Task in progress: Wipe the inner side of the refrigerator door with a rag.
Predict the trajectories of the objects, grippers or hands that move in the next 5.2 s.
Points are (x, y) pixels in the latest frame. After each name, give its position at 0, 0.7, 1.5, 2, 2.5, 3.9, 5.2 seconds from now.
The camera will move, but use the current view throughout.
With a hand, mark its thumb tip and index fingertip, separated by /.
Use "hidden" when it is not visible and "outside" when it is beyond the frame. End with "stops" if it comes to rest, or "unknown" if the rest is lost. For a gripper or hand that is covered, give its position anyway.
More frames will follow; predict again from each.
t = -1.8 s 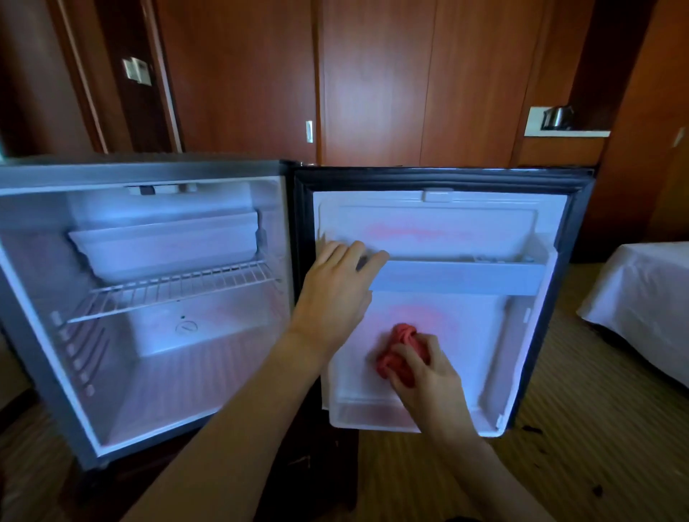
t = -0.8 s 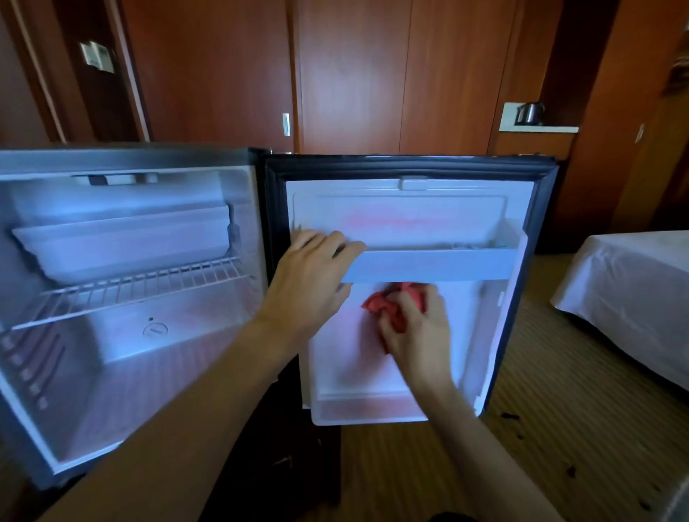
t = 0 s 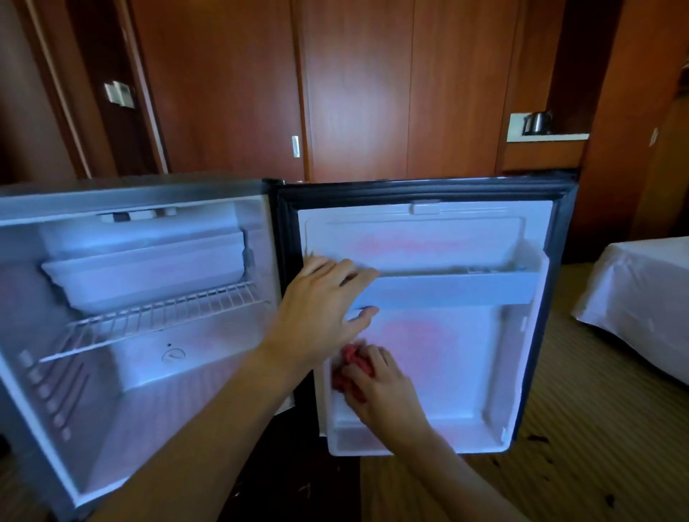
red rag: (351, 370) (396, 336) (383, 404) (408, 399) (414, 385) (419, 415) (449, 422)
right hand: (346, 387)/(344, 370) (384, 341)/(382, 327) (382, 412)/(374, 401) (406, 410)/(401, 396) (411, 392)/(406, 373) (413, 423)/(408, 409) (444, 439)/(448, 425)

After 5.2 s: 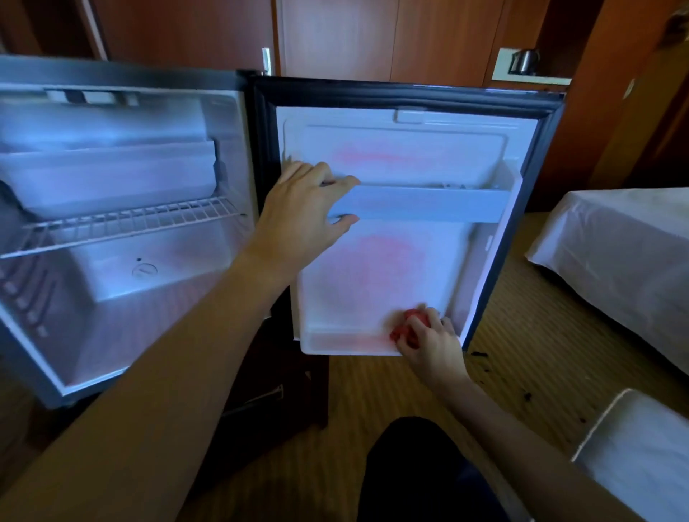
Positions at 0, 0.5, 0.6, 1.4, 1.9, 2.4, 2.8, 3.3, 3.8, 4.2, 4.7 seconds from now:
red rag: (410, 327) (367, 320) (395, 316) (411, 319) (359, 326) (348, 325) (408, 320) (360, 329) (332, 330) (407, 322) (367, 330)
left hand: (350, 215)/(345, 179) (358, 205)/(350, 178) (358, 204)/(350, 176) (363, 204)/(350, 175) stops
right hand: (404, 341)/(409, 330) (354, 327)/(361, 322) (381, 325)/(387, 320) (400, 330)/(410, 326) (350, 332)/(351, 326) (341, 333)/(348, 328) (393, 327)/(400, 324) (351, 336)/(353, 331) (324, 337)/(328, 328) (399, 327)/(405, 323) (356, 335)/(359, 331)

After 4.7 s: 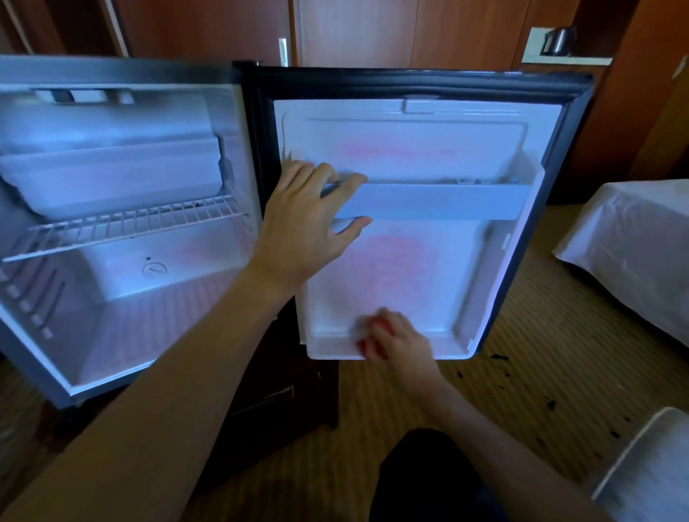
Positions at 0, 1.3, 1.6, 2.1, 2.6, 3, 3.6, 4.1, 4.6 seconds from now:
red rag: (376, 337) (345, 327) (407, 313) (383, 316) (419, 312) (343, 340) (356, 332) (408, 326) (403, 328)
left hand: (365, 211)/(350, 176) (372, 197)/(356, 170) (377, 193)/(360, 166) (376, 194)/(359, 167) (373, 197)/(358, 169) (370, 203)/(356, 173) stops
right hand: (363, 343)/(367, 338) (329, 335)/(327, 328) (395, 321)/(394, 315) (368, 318)/(363, 308) (408, 322)/(407, 313) (331, 348)/(330, 337) (338, 338)/(339, 327) (389, 334)/(391, 322) (389, 337)/(393, 330)

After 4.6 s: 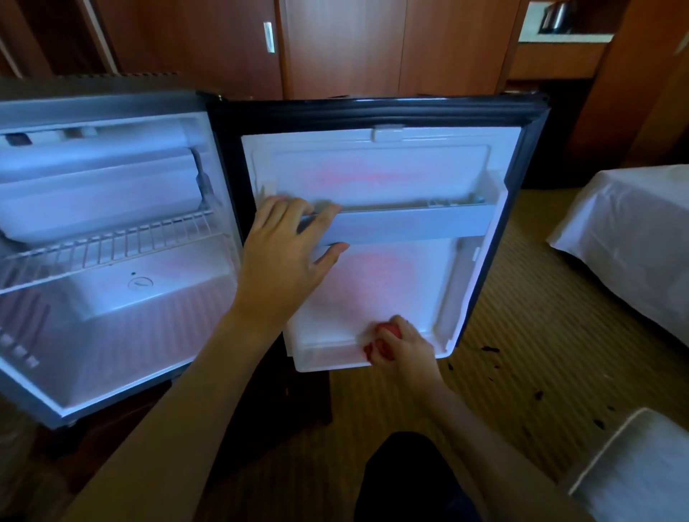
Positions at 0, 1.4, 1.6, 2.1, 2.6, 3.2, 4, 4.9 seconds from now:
red rag: (384, 342) (332, 356) (383, 344) (336, 351) (358, 345) (384, 346) (367, 347) (334, 356)
right hand: (371, 352)/(374, 344) (310, 370)/(314, 358) (369, 353)/(373, 346) (309, 362)/(312, 352) (339, 353)/(342, 343) (368, 356)/(372, 345) (351, 356)/(354, 343) (321, 363)/(324, 355)

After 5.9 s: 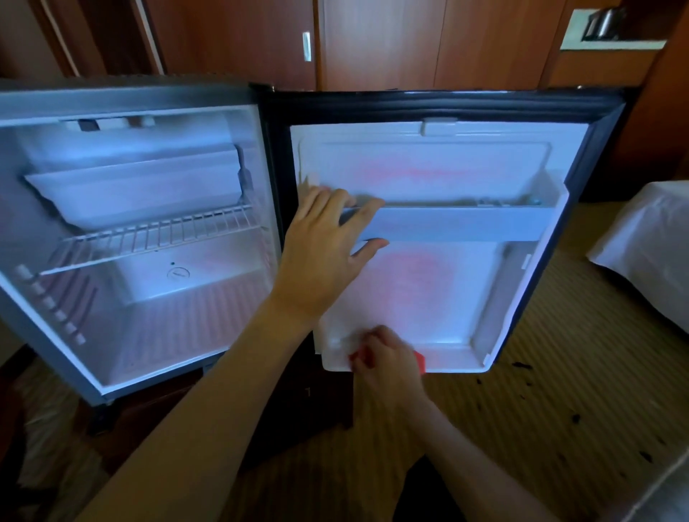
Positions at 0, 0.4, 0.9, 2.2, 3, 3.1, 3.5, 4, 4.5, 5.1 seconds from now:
red rag: (378, 357) (427, 349) (377, 350) (359, 355) (375, 351) (407, 346) (387, 344) (421, 340) (393, 351) (378, 353)
right hand: (364, 357)/(367, 351) (415, 355)/(421, 354) (361, 356)/(363, 351) (341, 358)/(346, 350) (356, 359)/(358, 349) (387, 354)/(390, 345) (369, 352)/(376, 338) (403, 350)/(410, 340) (371, 357)/(372, 348) (362, 356)/(362, 344)

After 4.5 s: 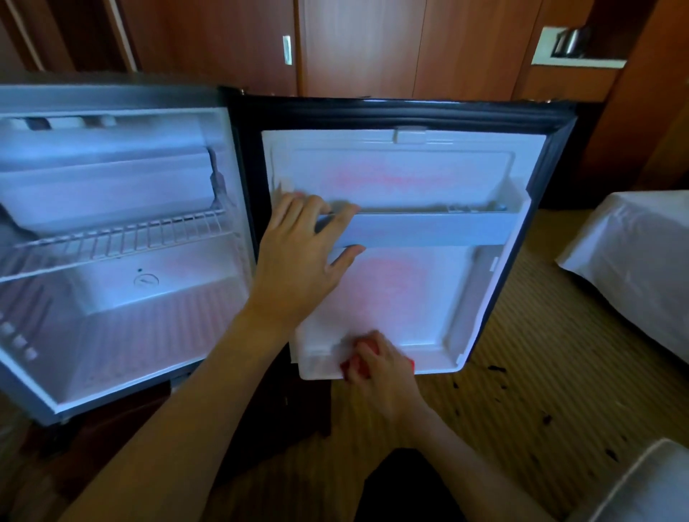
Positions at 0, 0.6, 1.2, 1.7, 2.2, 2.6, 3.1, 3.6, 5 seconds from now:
red rag: (368, 360) (354, 361) (351, 358) (372, 354) (369, 357) (392, 273) (363, 299) (362, 354) (395, 278)
right hand: (347, 367)/(348, 357) (337, 365)/(337, 353) (331, 361)/(333, 346) (362, 362)/(370, 328) (357, 361)/(356, 346) (378, 281)/(389, 259) (366, 289)/(365, 262) (348, 363)/(348, 346) (376, 283)/(378, 273)

